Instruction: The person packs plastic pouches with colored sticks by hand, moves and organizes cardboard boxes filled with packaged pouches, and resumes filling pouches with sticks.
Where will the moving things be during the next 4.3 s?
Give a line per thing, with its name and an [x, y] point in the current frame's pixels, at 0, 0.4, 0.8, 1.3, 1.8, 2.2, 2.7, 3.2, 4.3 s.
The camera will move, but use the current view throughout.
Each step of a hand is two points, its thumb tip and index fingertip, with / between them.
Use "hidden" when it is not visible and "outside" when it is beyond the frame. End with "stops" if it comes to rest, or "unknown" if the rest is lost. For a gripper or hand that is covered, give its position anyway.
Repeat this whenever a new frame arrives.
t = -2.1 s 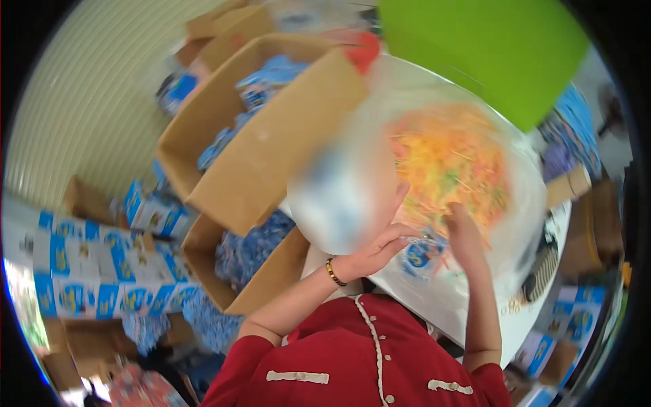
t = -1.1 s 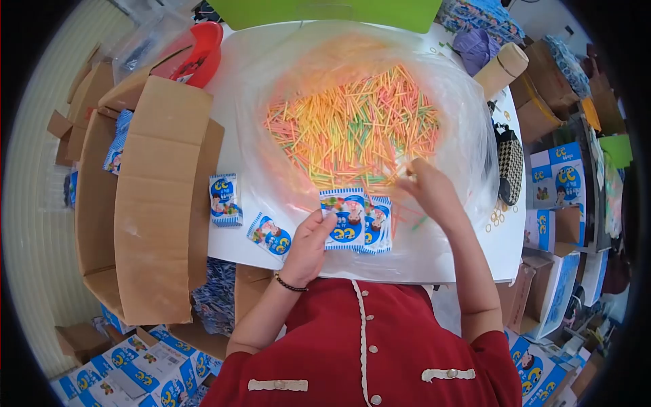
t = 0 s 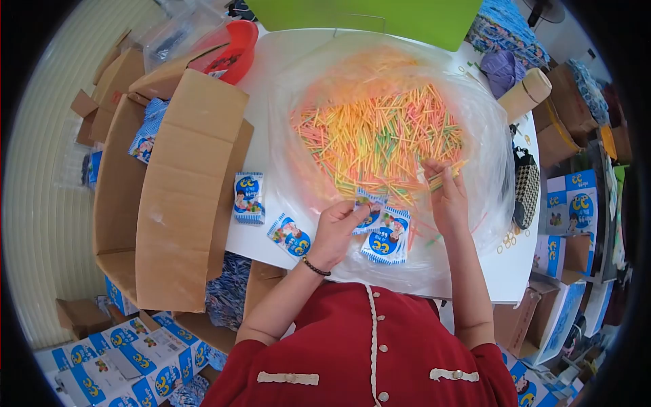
blue and white pouch: [368, 211] [369, 207] [369, 207] [377, 215] [281, 232] [284, 231] [273, 220] stops
blue and white pouch: [388, 235] [388, 235] [388, 235] [388, 235] [388, 235] [388, 235] [390, 235] [385, 235] [363, 156]
bunch of colored sticks: [444, 175] [414, 187] [385, 195] [377, 210] hidden hidden hidden hidden hidden
left hand: [366, 207]/[373, 203] [368, 216]/[370, 202] [367, 215]/[373, 204] [370, 234]/[370, 196] [283, 233]/[267, 227] [279, 225]/[267, 220] [382, 237]/[372, 231] [368, 228]/[365, 221] [348, 146]/[353, 128]
right hand: [449, 167]/[437, 164] [412, 185]/[401, 186] [372, 209]/[369, 196] [392, 205]/[394, 201] [391, 239]/[388, 224] [429, 236]/[426, 224] [398, 248]/[397, 243] [399, 246]/[397, 243] [388, 154]/[391, 156]

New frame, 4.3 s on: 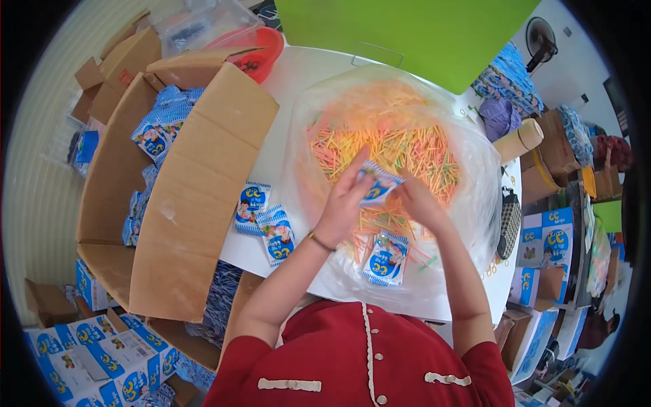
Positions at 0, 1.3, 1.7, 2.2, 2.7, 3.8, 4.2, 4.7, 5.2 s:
blue and white pouch: [375, 183] [365, 210] [365, 222] [376, 230] [386, 231] [303, 242] [284, 237] stops
blue and white pouch: [387, 257] [387, 257] [387, 257] [387, 257] [387, 257] [387, 257] [387, 258] [344, 232] [351, 263]
bunch of colored sticks: hidden [418, 196] [411, 207] [439, 204] [435, 218] hidden hidden hidden hidden
left hand: [370, 173]/[374, 156] [359, 204]/[367, 196] [360, 212]/[370, 210] [372, 230]/[379, 227] [377, 239]/[383, 227] [298, 241]/[296, 224] [379, 256]/[370, 251] [346, 235]/[346, 236] [353, 266]/[354, 261]
right hand: [398, 184]/[399, 186] [419, 196]/[413, 193] [410, 209]/[407, 206] [435, 203]/[428, 198] [441, 217]/[428, 217] [392, 256]/[390, 244] [405, 272]/[403, 266] [408, 261]/[405, 259] [356, 157]/[373, 157]

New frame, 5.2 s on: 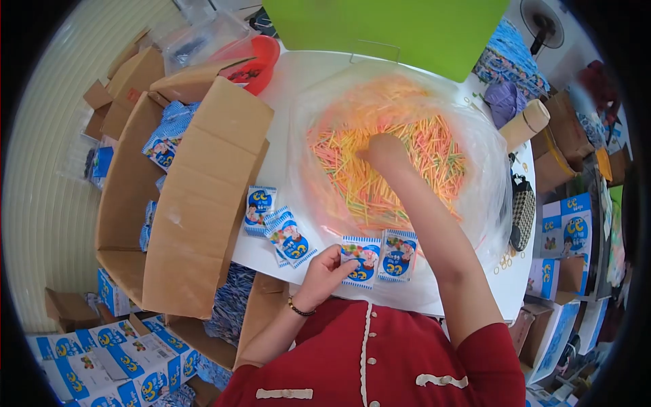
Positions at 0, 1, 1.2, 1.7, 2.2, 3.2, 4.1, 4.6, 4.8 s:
blue and white pouch: [358, 260] [373, 172] [357, 189] [373, 204] [367, 210] [380, 225] [386, 223] [390, 217] [379, 223]
bunch of colored sticks: hidden [418, 173] [417, 185] [439, 195] [432, 203] [414, 211] [402, 218] [390, 214] hidden
left hand: [356, 262]/[357, 257] [374, 178]/[375, 164] [357, 190]/[361, 178] [371, 206]/[378, 200] [365, 211]/[374, 208] [379, 231]/[386, 222] [383, 234]/[390, 221] [382, 226]/[388, 203] [381, 231]/[383, 202]
right hand: [358, 154]/[375, 153] [409, 174]/[406, 164] [412, 189]/[408, 184] [442, 181]/[438, 178] [426, 208]/[422, 204] [417, 206]/[407, 205] [395, 226]/[389, 214] [406, 217]/[410, 207] [398, 220]/[401, 214]

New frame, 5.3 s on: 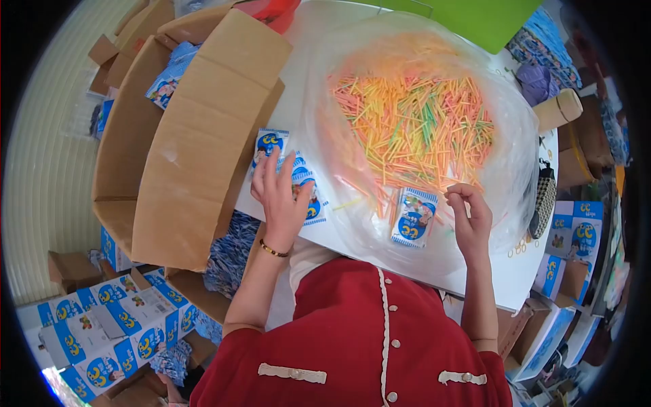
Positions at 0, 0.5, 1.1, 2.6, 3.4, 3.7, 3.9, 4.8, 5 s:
blue and white pouch: [414, 217] [412, 216] [395, 214] [441, 133] [403, 157] [413, 173] [411, 173] [411, 183] [391, 170]
bunch of mostly green sticks: hidden hidden hidden hidden [480, 162] [482, 160] [488, 163] [467, 174] [468, 156]
left hand: [310, 181]/[299, 162] [407, 217]/[396, 211] [391, 207]/[389, 203] [442, 128]/[451, 114] [404, 150]/[414, 153] [409, 171]/[412, 173] [407, 179]/[412, 173] [404, 189]/[407, 181] [393, 168]/[403, 164]
right hand: [453, 196]/[452, 190] [422, 220]/[421, 220] [419, 111]/[429, 107] [447, 145]/[442, 138] [477, 152]/[467, 144] [496, 152]/[479, 139] [491, 154]/[475, 154] [456, 167]/[445, 166] [470, 148]/[461, 145]

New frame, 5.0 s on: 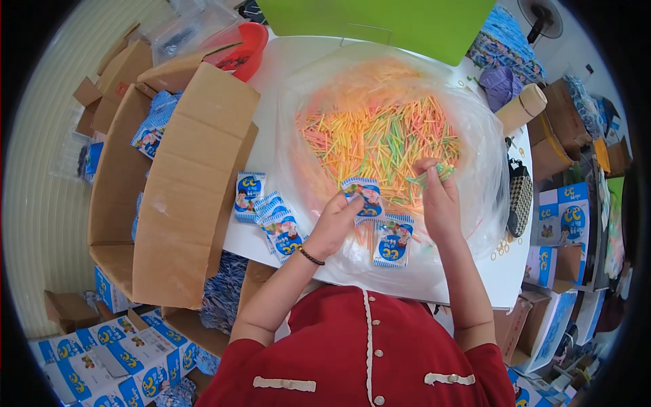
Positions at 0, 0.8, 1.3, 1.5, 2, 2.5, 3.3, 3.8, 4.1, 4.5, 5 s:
blue and white pouch: [363, 198] [386, 213] [385, 217] [389, 231] [297, 229] stops
blue and white pouch: [393, 240] [393, 240] [393, 240] [393, 240] [393, 240] [392, 236] [333, 242] [392, 168] [365, 169] [370, 188] [373, 205]
bunch of mostly green sticks: [431, 176] [428, 200] [389, 216] hidden hidden hidden hidden hidden hidden hidden hidden
bunch of colored sticks: hidden hidden hidden hidden hidden hidden hidden hidden [428, 148] [450, 152] [453, 180]
left hand: [362, 198]/[372, 192] [382, 218]/[388, 211] [379, 223]/[390, 203] [377, 244]/[380, 207] [298, 219]/[290, 205] [379, 238]/[368, 237] [334, 247]/[338, 231] [383, 167]/[390, 157] [365, 168]/[370, 158] [364, 181]/[375, 179] [368, 197]/[377, 197]
right hand: [432, 168]/[424, 166] [426, 195]/[416, 198] [393, 236]/[401, 176] [400, 226]/[405, 216] [415, 223]/[412, 215] [401, 248]/[402, 247] [369, 179]/[359, 165] [399, 166]/[391, 158] [421, 158]/[419, 147] [444, 156]/[438, 146] [460, 165]/[452, 161]

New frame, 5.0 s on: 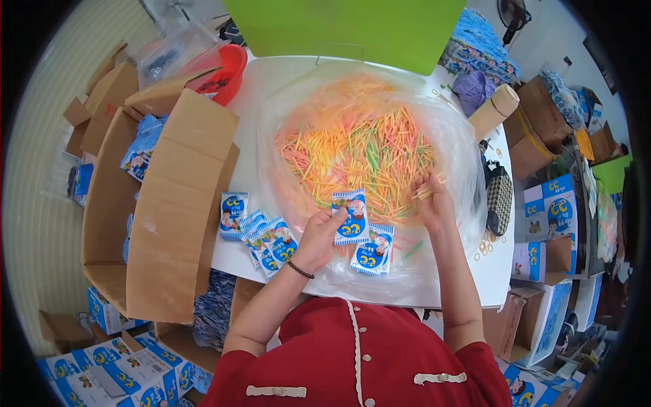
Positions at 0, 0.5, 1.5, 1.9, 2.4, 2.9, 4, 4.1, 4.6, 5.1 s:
blue and white pouch: [350, 217] [334, 229] [343, 218] [338, 202] [321, 209] [315, 200] [336, 205] [334, 208] [344, 213] [345, 212]
bunch of colored sticks: [428, 187] [405, 188] [354, 199] hidden hidden hidden hidden hidden hidden hidden
small bunch of colored sticks: hidden hidden hidden hidden hidden [362, 170] [385, 170] [383, 174] [372, 194] [363, 202]
left hand: [345, 210]/[354, 209] [339, 228]/[344, 225] [352, 220]/[359, 202] [357, 210]/[361, 195] [331, 212]/[334, 199] [328, 200]/[333, 186] [352, 212]/[355, 198] [352, 214]/[356, 198] [356, 220]/[359, 197] [361, 221]/[367, 204]
right hand: [434, 172]/[426, 169] [405, 190]/[398, 187] [363, 220]/[355, 187] [367, 202]/[368, 192] [350, 176]/[369, 175] [361, 174]/[359, 169] [384, 178]/[381, 166] [385, 175]/[381, 164] [376, 184]/[371, 185] [363, 183]/[357, 188]

